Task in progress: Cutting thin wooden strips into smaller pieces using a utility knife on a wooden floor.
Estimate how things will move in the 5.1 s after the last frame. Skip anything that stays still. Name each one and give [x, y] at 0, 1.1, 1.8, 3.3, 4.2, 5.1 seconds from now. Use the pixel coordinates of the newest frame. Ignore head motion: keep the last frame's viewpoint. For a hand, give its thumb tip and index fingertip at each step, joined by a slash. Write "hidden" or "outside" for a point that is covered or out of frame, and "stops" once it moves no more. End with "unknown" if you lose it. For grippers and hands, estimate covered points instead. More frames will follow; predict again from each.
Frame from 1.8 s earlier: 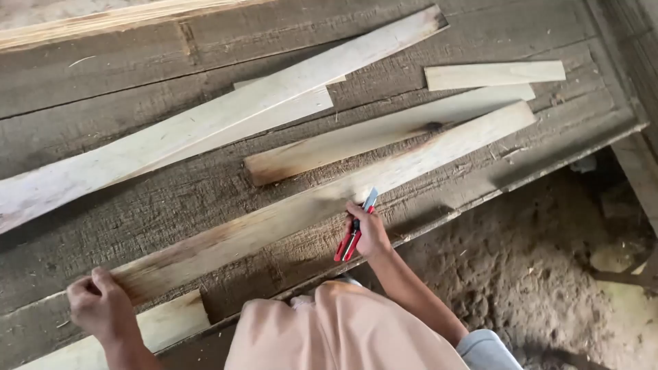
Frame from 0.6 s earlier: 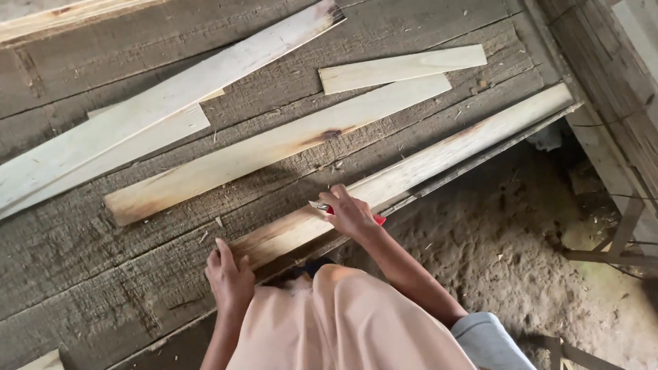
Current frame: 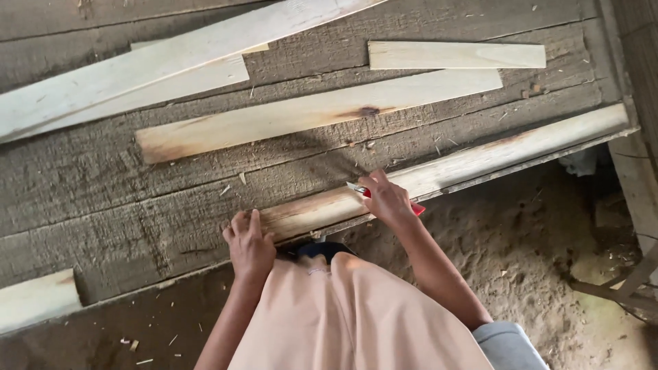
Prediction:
red utility knife: [368, 193] [367, 189] [318, 181] [119, 97] [121, 52] [168, 98]
long brown-stained wooden strip: [437, 174] [426, 177] [421, 203] stops
long plain white wooden strip: [154, 95] [154, 95] [154, 95] [154, 95] outside outside
long pinkish wooden strip with dark tip: [144, 64] [144, 64] [144, 64] [94, 112] outside outside
left hand: [274, 237]/[256, 210] [280, 239]/[270, 214] [275, 234]/[262, 217] outside [3, 147]/[12, 138] outside
right hand: [366, 201]/[361, 182] [365, 198]/[362, 187] [322, 187]/[317, 182] [123, 102]/[120, 102] [107, 49]/[117, 46] [139, 90]/[152, 57]

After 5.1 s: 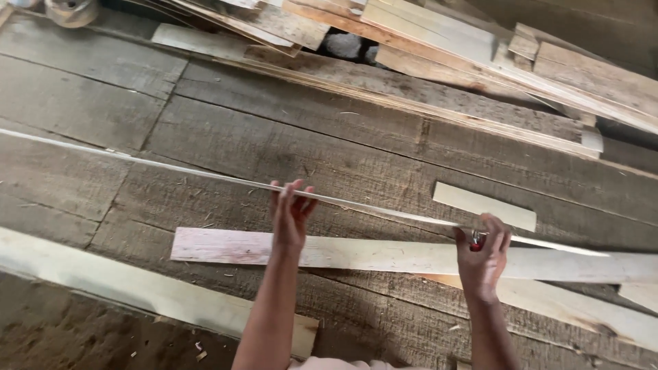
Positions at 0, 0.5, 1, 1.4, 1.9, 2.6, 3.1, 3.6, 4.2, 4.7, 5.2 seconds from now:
red utility knife: [477, 242] [503, 252] [481, 260] [503, 260] [500, 282] [410, 172] [402, 139] [404, 133] [406, 130] [405, 133] [400, 138]
long plain white wooden strip: [288, 191] [275, 208] [265, 209] [256, 193] [240, 157] [224, 79] [236, 69] [248, 70] [239, 69] [248, 68] [260, 74]
left hand: [286, 185]/[274, 180] [198, 200]/[212, 201] [224, 198]/[223, 197] [226, 182]/[241, 176] [273, 170]/[246, 182] [345, 156]/[327, 134] [346, 129]/[330, 116] [348, 124]/[331, 112] [346, 122]/[322, 105] stops
right hand: [454, 228]/[484, 218] [478, 234]/[504, 227] [457, 270]/[465, 242] [481, 252]/[490, 246] [490, 257]/[492, 251] [396, 151]/[407, 143] [388, 142]/[400, 132] [393, 141]/[403, 128] [393, 140]/[403, 131] [394, 142]/[398, 137] [397, 139]/[398, 136]

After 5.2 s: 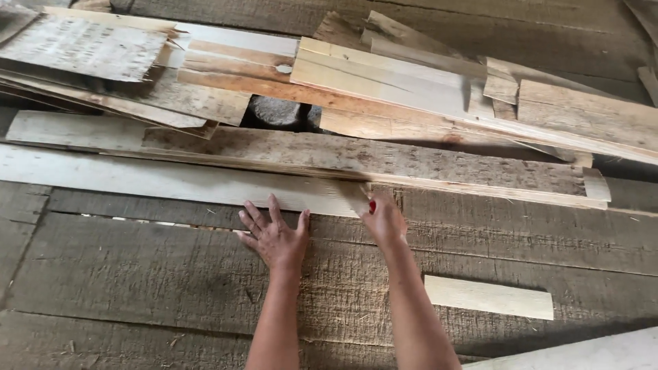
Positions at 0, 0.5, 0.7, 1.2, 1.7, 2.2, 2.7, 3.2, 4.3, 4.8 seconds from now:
red utility knife: [371, 206] [366, 209] [367, 216] [428, 319] outside outside outside outside outside [604, 369]
long plain white wooden strip: [164, 180] [181, 184] [276, 207] stops
long pinkish wooden strip with dark tip: [576, 356] [576, 356] [576, 356] [576, 356] outside outside outside outside outside outside
left hand: [307, 213]/[269, 198] [311, 214]/[272, 199] [310, 220]/[272, 204] [397, 368]/[392, 321] outside/[421, 367] outside outside outside/[473, 350] [404, 362]/[411, 319] [424, 332]/[420, 326]
right hand: [368, 210]/[368, 201] [362, 216]/[366, 198] [362, 222]/[368, 200] [423, 322]/[425, 298] outside outside outside outside outside/[532, 362] outside/[598, 367]

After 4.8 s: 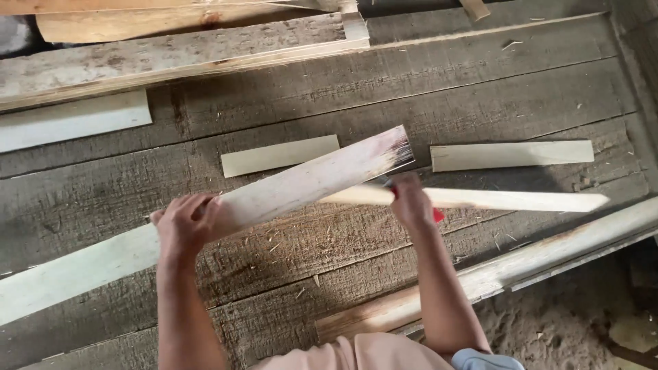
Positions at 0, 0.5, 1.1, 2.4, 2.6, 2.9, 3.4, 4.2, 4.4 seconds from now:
red utility knife: [396, 191] [351, 156] [405, 194] [400, 214] [398, 218] [404, 205] [394, 173] [388, 133] [378, 152]
long pinkish wooden strip with dark tip: [154, 245] [166, 269] [187, 255] [210, 255] [206, 256] [204, 259] [195, 260] [195, 250] [196, 250]
wooden strip with knot and orange end: [452, 197] [452, 137] [452, 137] [452, 137] [452, 137] [452, 137] [452, 137] [445, 138] [434, 161]
left hand: [213, 200]/[213, 197] [231, 237]/[230, 234] [240, 233]/[238, 224] [295, 207]/[292, 208] [297, 209]/[294, 207] [296, 221]/[294, 211] [301, 233]/[294, 214] [310, 208]/[315, 202] [319, 200]/[325, 187]
right hand: [398, 200]/[394, 191] [346, 155]/[338, 138] [388, 188]/[386, 188] [386, 197]/[389, 203] [385, 198]/[388, 205] [387, 201]/[388, 200] [382, 175]/[385, 169] [382, 141]/[379, 132] [372, 155]/[364, 145]

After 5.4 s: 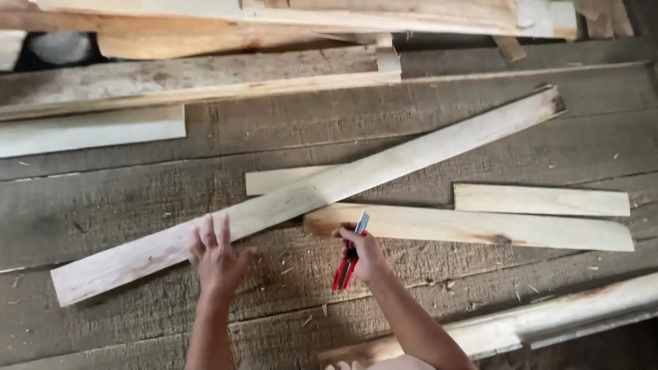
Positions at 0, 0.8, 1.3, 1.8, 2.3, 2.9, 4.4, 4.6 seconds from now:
red utility knife: [350, 253] [352, 231] [384, 168] [390, 166] [396, 158] [393, 155] [394, 146] [396, 145]
long pinkish wooden strip with dark tip: [324, 188] [366, 188] [404, 132] [414, 125] [415, 119] [414, 117] [413, 115] [415, 111]
left hand: [254, 249]/[224, 215] [342, 220]/[338, 194] [297, 196]/[285, 187] [254, 162]/[261, 162] [251, 138]/[261, 144] [236, 143]/[215, 124] [237, 131]/[221, 117] [238, 130]/[222, 115]
right hand: [343, 231]/[340, 226] [347, 206]/[353, 205] [391, 147]/[397, 144] [394, 146]/[403, 144] [394, 134]/[400, 136] [398, 130]/[409, 131] [399, 124]/[410, 114] [400, 123]/[412, 114]

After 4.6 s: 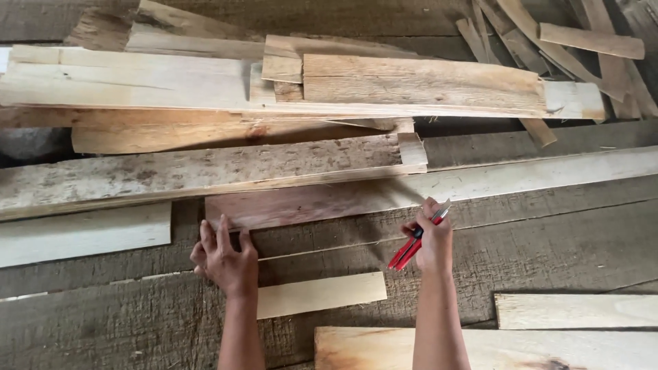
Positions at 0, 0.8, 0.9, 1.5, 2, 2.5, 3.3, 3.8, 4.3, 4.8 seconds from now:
red utility knife: [417, 236] [379, 216] [379, 215] [402, 289] [418, 352] [517, 309] [561, 353] [563, 341] outside outside
long pinkish wooden strip with dark tip: [427, 188] [413, 194] [413, 194] [449, 164] stops
wooden strip with knot and orange end: [488, 350] [488, 350] [488, 350] [488, 350] [488, 350] [568, 349] [547, 347] [568, 358] stops
short pale wooden strip: [582, 311] [582, 311] [582, 311] [582, 311] [582, 311] [582, 311] [650, 324] outside outside outside
left hand: [241, 229]/[223, 214] [242, 230]/[224, 214] [239, 230]/[219, 213] [281, 294]/[278, 279] outside/[357, 329] outside/[390, 353] outside/[465, 367] outside/[490, 362] [418, 350]/[408, 324] outside
right hand: [421, 214]/[431, 202] [364, 223]/[390, 201] [365, 223]/[382, 204] [391, 295]/[389, 279] outside/[403, 328] [519, 325]/[512, 303] [531, 317]/[530, 279] [551, 322]/[541, 307] outside outside

